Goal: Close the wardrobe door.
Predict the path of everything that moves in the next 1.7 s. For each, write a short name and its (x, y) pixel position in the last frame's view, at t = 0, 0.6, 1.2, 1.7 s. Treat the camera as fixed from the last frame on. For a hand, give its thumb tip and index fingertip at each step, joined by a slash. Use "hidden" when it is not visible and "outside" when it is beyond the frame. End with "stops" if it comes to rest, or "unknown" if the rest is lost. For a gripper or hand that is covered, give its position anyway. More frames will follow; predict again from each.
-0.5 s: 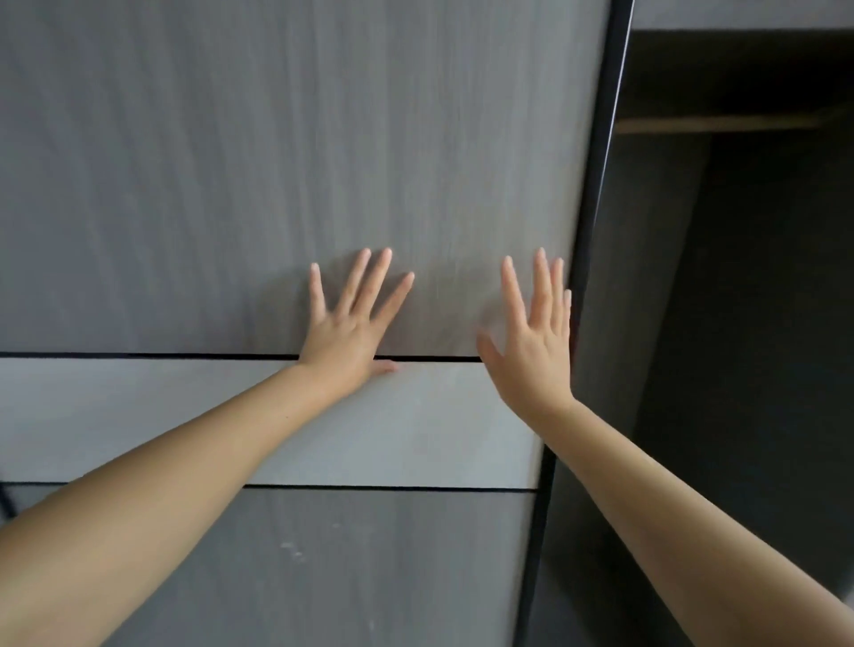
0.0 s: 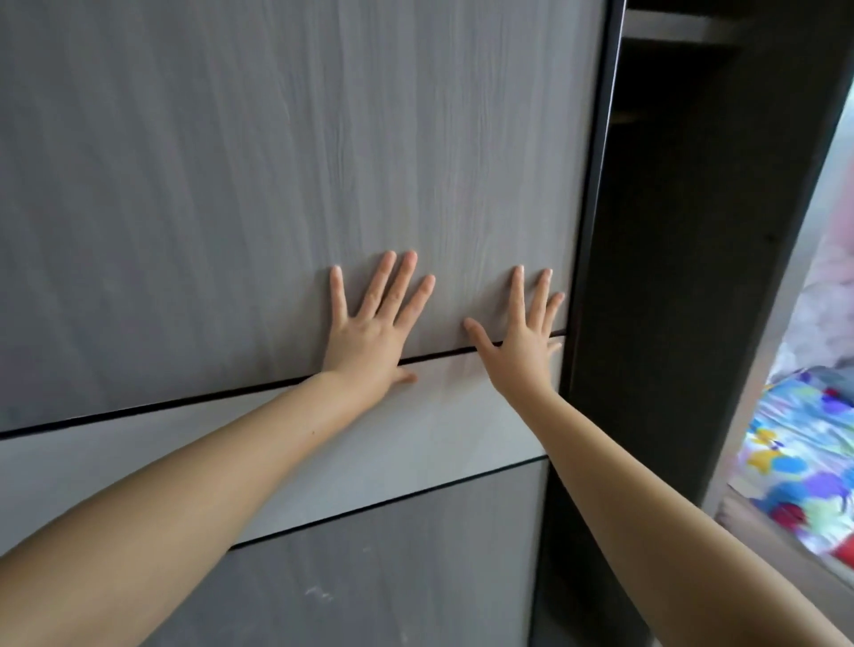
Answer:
gray sliding wardrobe door: (314, 307) (453, 291) (546, 281) (555, 280)
left hand: (415, 376)/(422, 270) (529, 358)/(550, 257) (620, 335)/(648, 245) (631, 333)/(659, 245)
right hand: (467, 319)/(519, 265) (577, 302)/(630, 254) (663, 290)/(702, 253) (677, 290)/(710, 253)

